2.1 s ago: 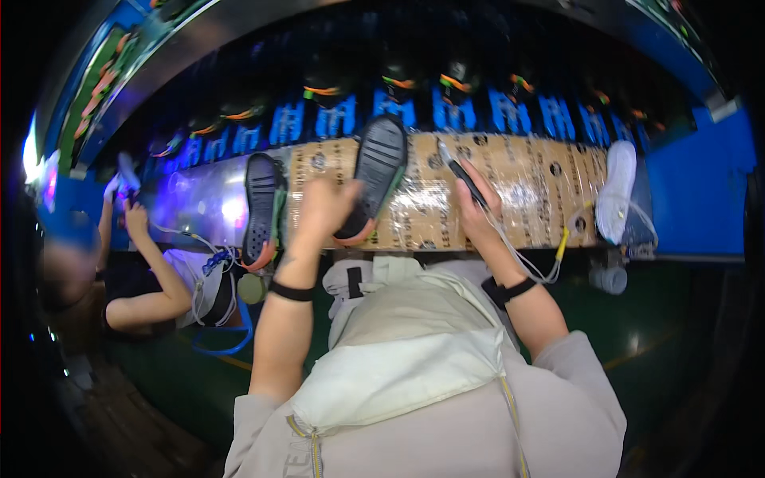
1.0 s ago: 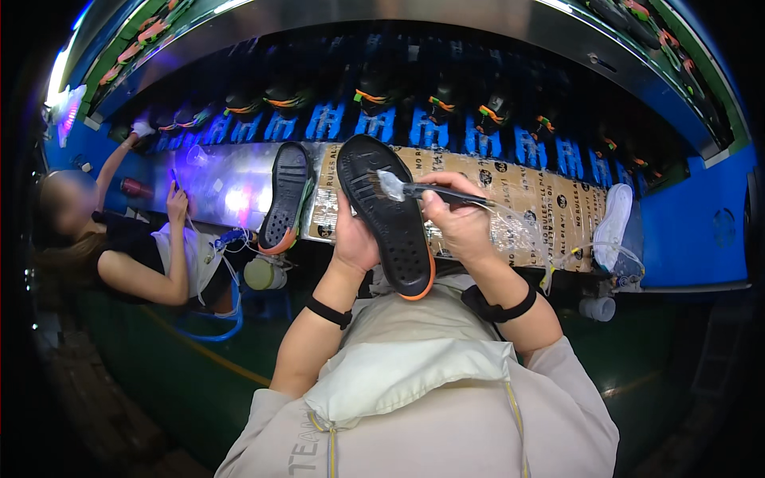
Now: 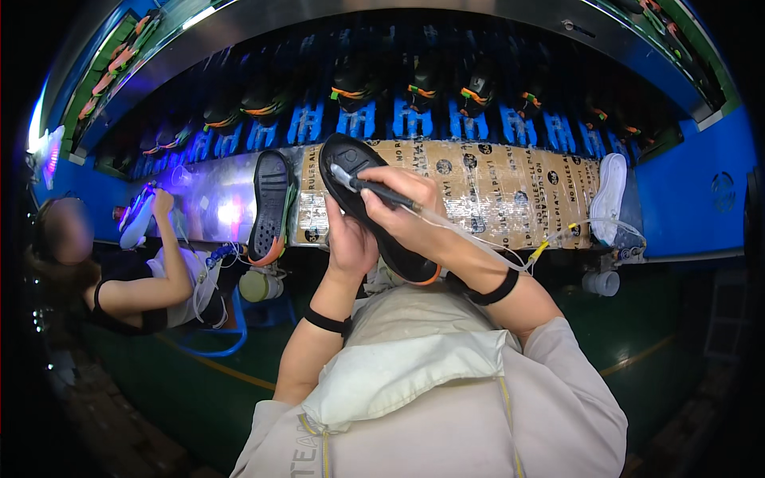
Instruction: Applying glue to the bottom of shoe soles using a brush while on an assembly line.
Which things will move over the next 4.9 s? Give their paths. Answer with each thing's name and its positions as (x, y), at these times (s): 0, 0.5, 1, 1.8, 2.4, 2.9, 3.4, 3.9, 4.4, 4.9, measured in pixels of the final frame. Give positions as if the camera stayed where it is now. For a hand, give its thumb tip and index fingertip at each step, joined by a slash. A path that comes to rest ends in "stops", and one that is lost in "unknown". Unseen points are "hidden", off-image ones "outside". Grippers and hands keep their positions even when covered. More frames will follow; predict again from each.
black shoe sole with orange heel: (375, 213) (375, 218) (341, 212) (273, 177) (279, 134) (382, 136) (361, 138) (330, 229) (360, 211) (345, 201)
glue brush with feed tube: (375, 190) (375, 174) (377, 195) (361, 257) (375, 215) (381, 223) (381, 244) (442, 186) (383, 158) (391, 244)
left hand: (324, 195)/(366, 175) (316, 196)/(361, 170) (285, 195)/(329, 162) (208, 188)/(282, 133) (193, 150)/(317, 93) (357, 76)/(388, 121) (332, 81)/(372, 106) (284, 236)/(335, 222) (330, 217)/(378, 198) (325, 218)/(360, 194)
right hand: (366, 197)/(366, 181) (372, 191)/(363, 169) (370, 212)/(358, 193) (363, 279)/(343, 258) (374, 250)/(356, 231) (386, 239)/(358, 226) (387, 265)/(363, 250) (436, 192)/(430, 182) (365, 161)/(362, 151) (379, 261)/(376, 252)

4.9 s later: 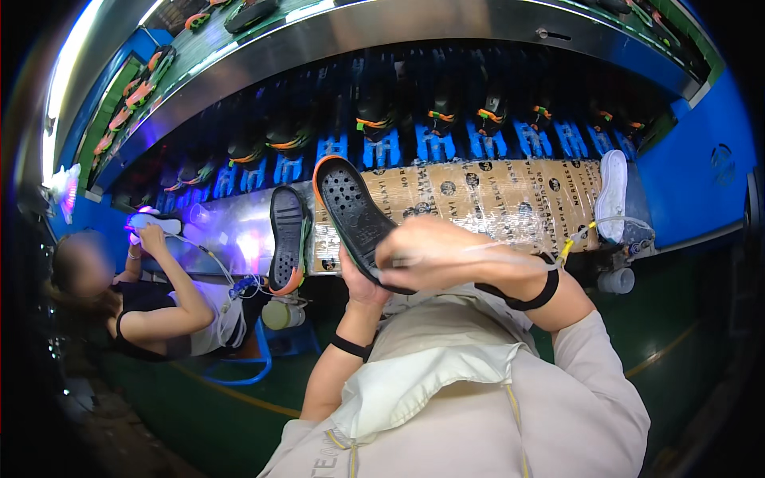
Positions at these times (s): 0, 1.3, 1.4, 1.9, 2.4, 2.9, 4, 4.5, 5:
black shoe sole with orange heel: (359, 225) (322, 224) (323, 227) (288, 224) (268, 205) (330, 179) (292, 188) (347, 209) (361, 228)
glue brush with feed tube: (404, 261) (355, 275) (353, 243) (363, 292) (372, 301) (388, 287) (363, 279) (373, 219) (392, 162)
left hand: (340, 241)/(372, 217) (307, 253)/(337, 218) (299, 249)/(333, 214) (262, 255)/(307, 206) (237, 232)/(307, 185) (279, 189)/(338, 173) (253, 209)/(329, 182) (309, 219)/(354, 201) (330, 232)/(381, 221)
right hand: (394, 276)/(390, 269) (351, 279)/(337, 269) (350, 261)/(335, 242) (372, 307)/(346, 298) (384, 324)/(359, 312) (394, 307)/(372, 298) (369, 305)/(346, 282) (374, 227)/(364, 217) (386, 171)/(380, 162)

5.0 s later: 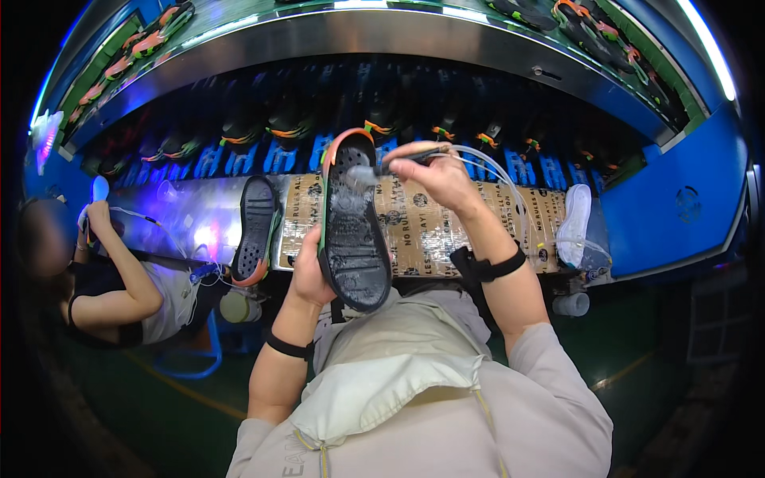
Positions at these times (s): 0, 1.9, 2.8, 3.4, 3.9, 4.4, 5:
black shoe sole with orange heel: (354, 222) (296, 232) (225, 3) outside stops
black shoe sole with orange heel: (255, 231) (255, 231) (255, 231) (255, 231) (255, 229) (306, 225) (369, 235)
glue brush with feed tube: (397, 164) (435, 212) (431, 213) (429, 214) (427, 212) (428, 214) (405, 218)
left hand: (321, 222)/(372, 219) (261, 244)/(308, 223) (230, 13)/outside (185, 37)/(176, 18) (259, 241)/(240, 237) (289, 219)/(307, 206) (312, 214)/(359, 196)
right hand: (390, 170)/(384, 162) (434, 216)/(435, 201) (429, 218)/(430, 201) (427, 222)/(428, 203) (421, 218)/(425, 202) (422, 216)/(422, 206) (399, 221)/(392, 212)

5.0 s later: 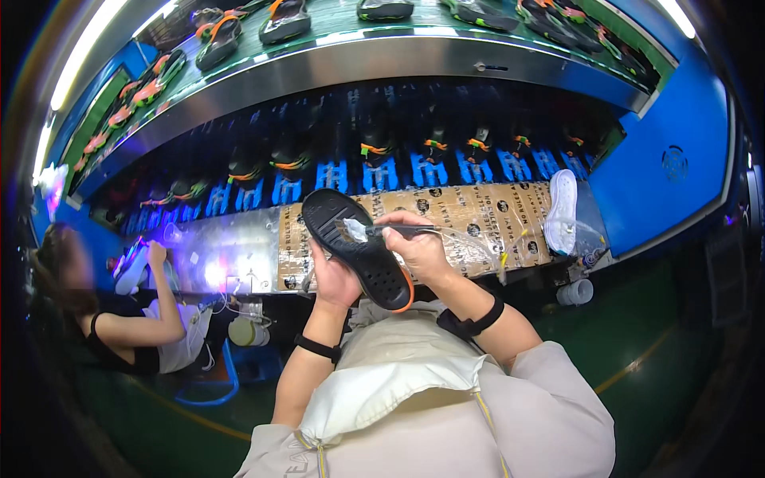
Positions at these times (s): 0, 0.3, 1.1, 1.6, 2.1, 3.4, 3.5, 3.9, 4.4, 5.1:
black shoe sole with orange heel: (359, 249) (359, 245) (343, 231) (346, 242) (300, 225) (345, 180) (346, 179) (339, 183) (253, 198) (321, 194)
glue brush with feed tube: (388, 229) (367, 211) (386, 257) (353, 207) (337, 254) (351, 246) (344, 233) (343, 258) (329, 273) (332, 247)
left hand: (309, 235)/(349, 216) (312, 232)/(353, 213) (299, 225)/(340, 208) (295, 229)/(337, 210) (258, 224)/(296, 195) (342, 131)/(358, 174) (347, 132)/(361, 177) (336, 135)/(352, 176) (210, 202)/(265, 167) (292, 157)/(330, 161)
right hand: (383, 233)/(377, 225) (362, 213)/(355, 207) (381, 261)/(373, 250) (348, 216)/(340, 207) (335, 272)/(319, 256) (350, 253)/(330, 244) (349, 248)/(329, 237) (344, 267)/(331, 257) (327, 290)/(313, 277) (330, 261)/(316, 250)

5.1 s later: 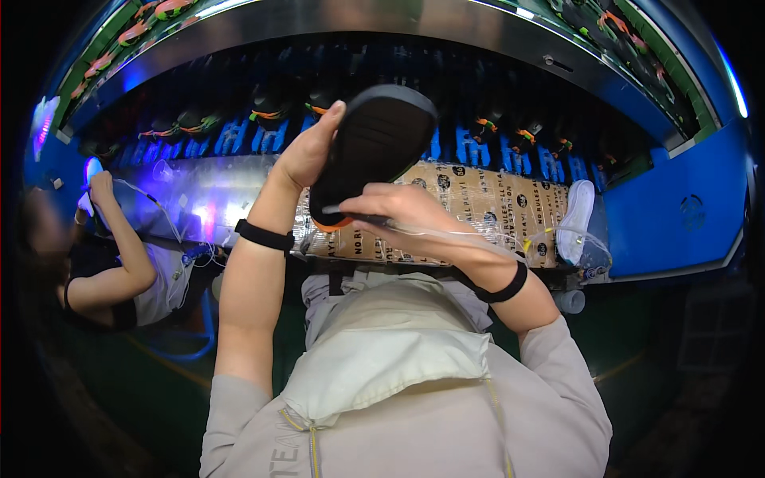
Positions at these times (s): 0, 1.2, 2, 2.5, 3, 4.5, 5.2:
black shoe sole with orange heel: (368, 153) (344, 210) (327, 201) (318, 199) (283, 177) (276, 137) (371, 169)
glue brush with feed tube: (365, 215) (368, 172) (339, 177) (336, 208) (323, 223) (339, 254) (362, 247)
left hand: (335, 100)/(376, 113) (312, 222)/(341, 206) (300, 206)/(329, 183) (290, 202)/(326, 180) (261, 198)/(304, 165) (224, 156)/(308, 130) (340, 138)/(363, 150)
right hand: (360, 232)/(345, 216) (354, 168)/(354, 161) (331, 193)/(322, 171) (324, 212)/(314, 195) (322, 240)/(307, 226) (343, 280)/(322, 255) (368, 260)/(346, 249)

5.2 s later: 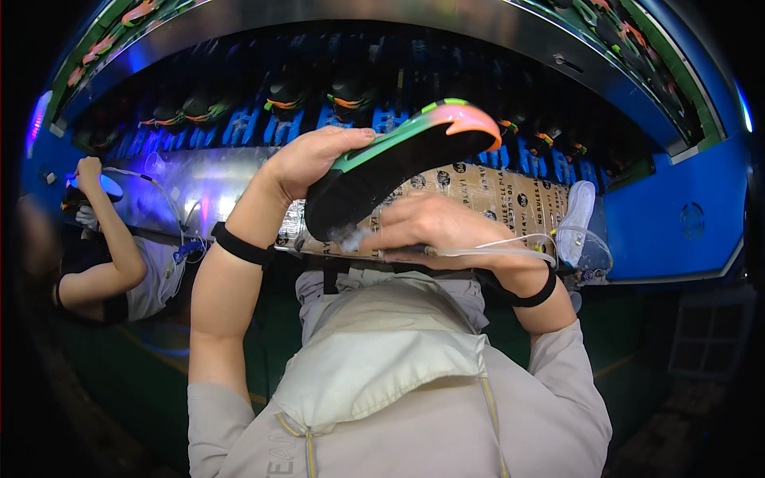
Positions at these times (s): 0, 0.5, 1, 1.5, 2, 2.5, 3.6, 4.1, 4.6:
black shoe sole with orange heel: (394, 165) (382, 170) (359, 201) (341, 189) (250, 172) (235, 196) stops
black shoe sole with orange heel: hidden hidden hidden hidden hidden outside outside (296, 179) (339, 208)
glue brush with feed tube: (385, 247) (398, 244) (425, 143) (382, 187) (412, 187) (427, 204) (425, 203) (429, 192) (362, 169)
left hand: (365, 131)/(386, 144) (351, 134)/(371, 145) (325, 191)/(373, 192) (302, 186)/(346, 179) (214, 196)/(255, 168) (249, 247)/(292, 241) outside (280, 175)/(304, 154) (289, 185)/(332, 166)
right hand: (391, 261)/(368, 249) (398, 253)/(378, 238) (415, 146)/(414, 134) (376, 204)/(369, 183) (406, 197)/(402, 176) (422, 209)/(423, 191) (418, 209)/(423, 190) (419, 196)/(417, 183) (354, 173)/(347, 166)

